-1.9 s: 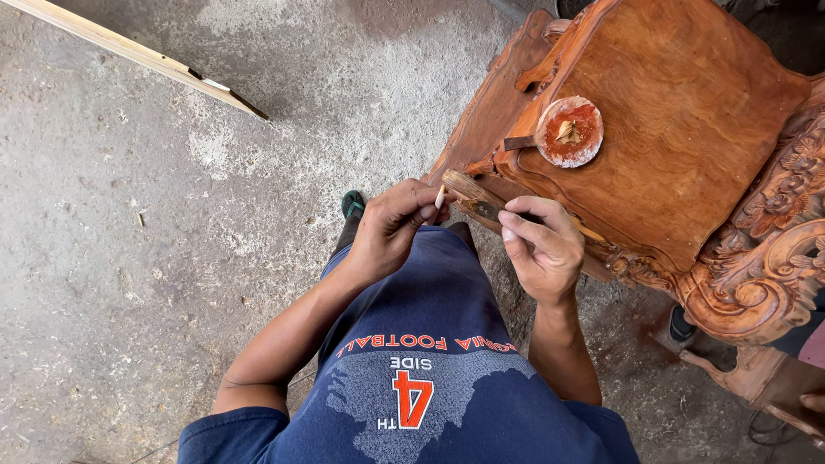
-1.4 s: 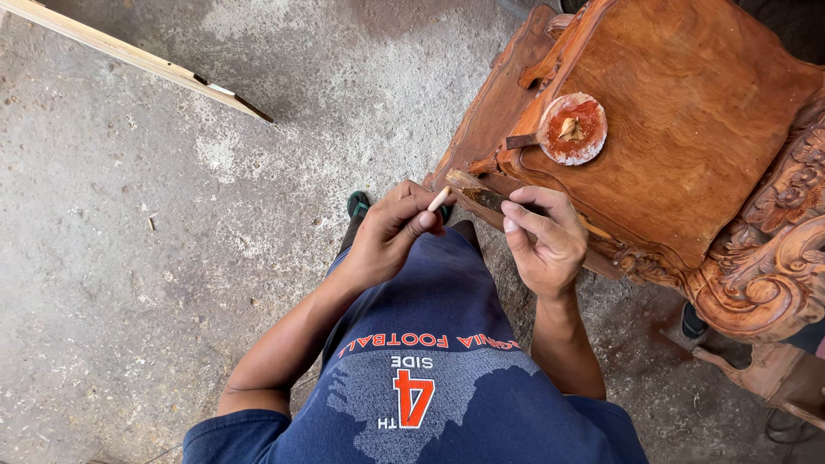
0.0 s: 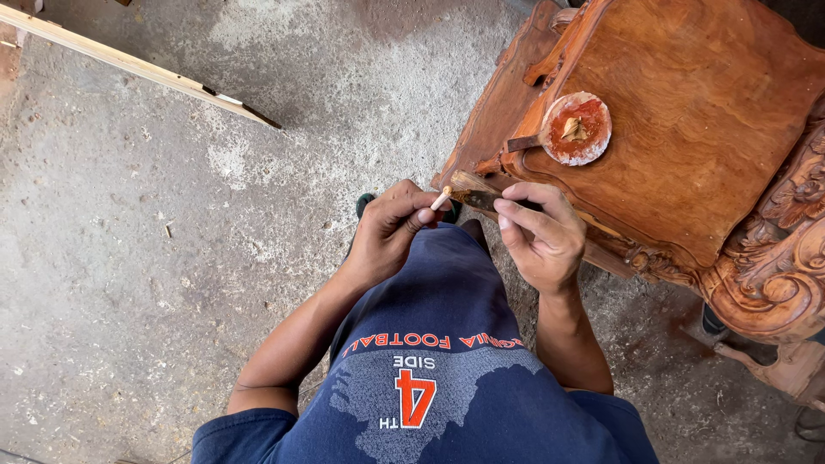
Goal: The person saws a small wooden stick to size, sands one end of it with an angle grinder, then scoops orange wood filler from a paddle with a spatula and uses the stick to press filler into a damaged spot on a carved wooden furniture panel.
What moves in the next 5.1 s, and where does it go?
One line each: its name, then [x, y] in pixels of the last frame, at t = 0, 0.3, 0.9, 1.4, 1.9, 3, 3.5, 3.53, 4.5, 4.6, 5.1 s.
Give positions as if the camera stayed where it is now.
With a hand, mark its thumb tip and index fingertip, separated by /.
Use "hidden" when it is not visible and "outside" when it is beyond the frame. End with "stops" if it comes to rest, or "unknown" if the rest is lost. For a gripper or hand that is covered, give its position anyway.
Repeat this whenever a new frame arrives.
small wooden stick: [440, 200] [441, 201] [445, 201] [448, 193] [452, 192] [460, 161] [516, 150] [515, 147] [475, 166] [474, 163] [478, 172]
dark metal spatula: [486, 201] [489, 199] [494, 202] [500, 197] [497, 197] [590, 169] [585, 158] [584, 157] [513, 166] [523, 168] [526, 170]
left hand: [435, 214]/[446, 204] [437, 213]/[449, 206] [441, 215]/[448, 202] [445, 214]/[444, 196] [451, 214]/[449, 197] [457, 181]/[465, 172] [507, 168]/[513, 161] [507, 166]/[512, 160] [469, 202]/[478, 188] stops
right hand: [502, 212]/[503, 203] [503, 211]/[505, 201] [509, 214]/[511, 205] [517, 214]/[521, 202] [512, 214]/[514, 201] [608, 196]/[608, 178] [595, 183]/[594, 164] [593, 183]/[592, 165] [522, 185]/[520, 170] [531, 186]/[529, 170] [537, 189]/[532, 171]

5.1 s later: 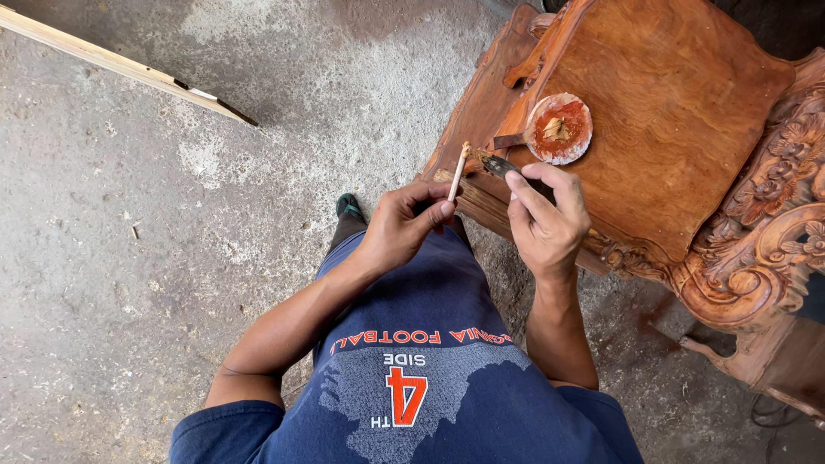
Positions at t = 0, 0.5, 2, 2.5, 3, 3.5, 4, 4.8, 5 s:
small wooden stick: [458, 173] [458, 177] [451, 176] [447, 177] [439, 172] [440, 174] stops
dark metal spatula: [505, 170] [504, 171] [497, 170] [491, 166] [475, 187] [484, 170] [485, 176] [487, 173] [480, 170]
left hand: [451, 207]/[459, 192] [451, 209]/[458, 193] [438, 210]/[448, 194] [435, 209]/[445, 192] [429, 207]/[440, 190] [429, 206]/[432, 188] [425, 207]/[436, 191] stops
right hand: [515, 190]/[511, 171] [519, 191]/[512, 172] [507, 190]/[504, 173] [506, 188]/[499, 169] [494, 204]/[484, 187] [507, 192]/[501, 172] [499, 191]/[495, 180] [498, 193]/[494, 178] [498, 191]/[489, 171]

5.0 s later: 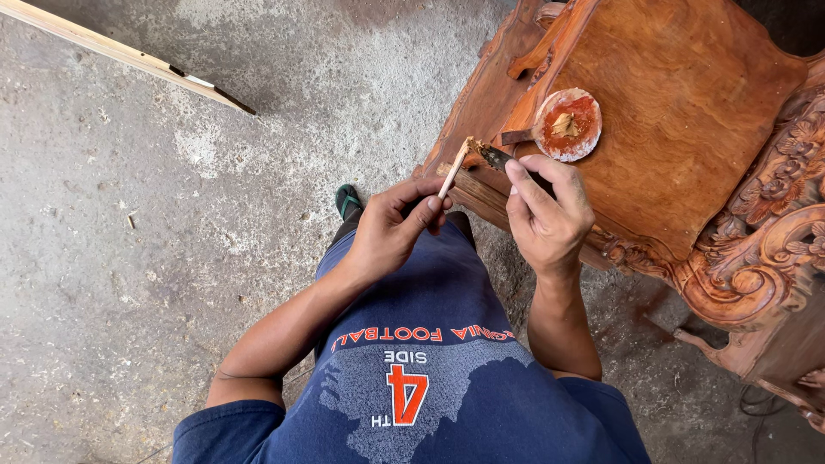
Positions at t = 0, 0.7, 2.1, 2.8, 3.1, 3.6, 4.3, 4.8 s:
small wooden stick: [454, 169] [442, 163] [439, 167] [446, 177] [438, 173] [438, 176] [441, 172] [444, 169]
dark metal spatula: [501, 161] [494, 174] [474, 181] [479, 166] [476, 184] stops
left hand: [437, 201]/[450, 185] [428, 196]/[445, 177] [425, 198]/[438, 173] [434, 207]/[447, 197] stops
right hand: [518, 183]/[512, 162] [508, 188]/[504, 175] [491, 201]/[482, 178] [487, 186]/[487, 170] [489, 200]/[485, 186] [485, 203]/[483, 189] [485, 199]/[484, 184] [477, 201]/[478, 189]

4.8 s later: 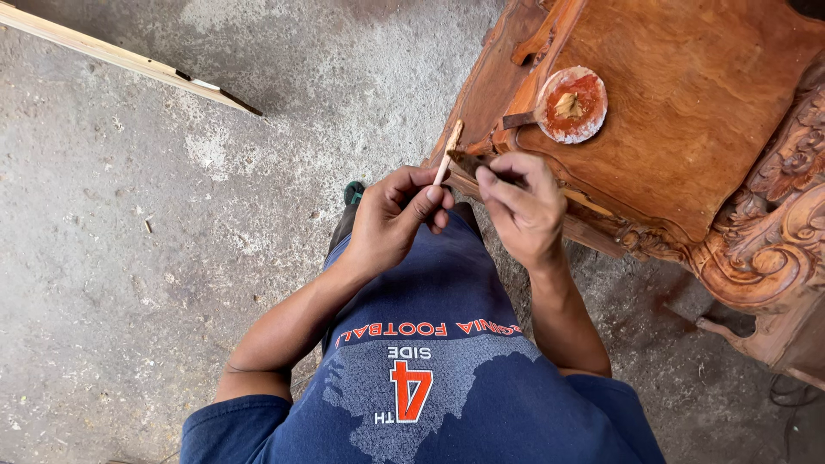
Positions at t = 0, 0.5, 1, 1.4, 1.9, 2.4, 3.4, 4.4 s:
dark metal spatula: [476, 166] [483, 167] [491, 153] [490, 161] [493, 159] [469, 177] [501, 161] [585, 135]
left hand: [436, 192]/[448, 179] [435, 192]/[441, 181] [427, 190]/[446, 180] [430, 194]/[445, 184] [425, 185]/[446, 180] [429, 185]/[450, 182] [419, 179]/[440, 178] [430, 181]/[441, 172]
right hand: [483, 184]/[483, 171] [499, 185]/[494, 167] [506, 173]/[506, 156] [501, 177]/[499, 160] [503, 177]/[503, 163] [494, 189]/[490, 175] [511, 173]/[510, 161] [593, 158]/[593, 142]

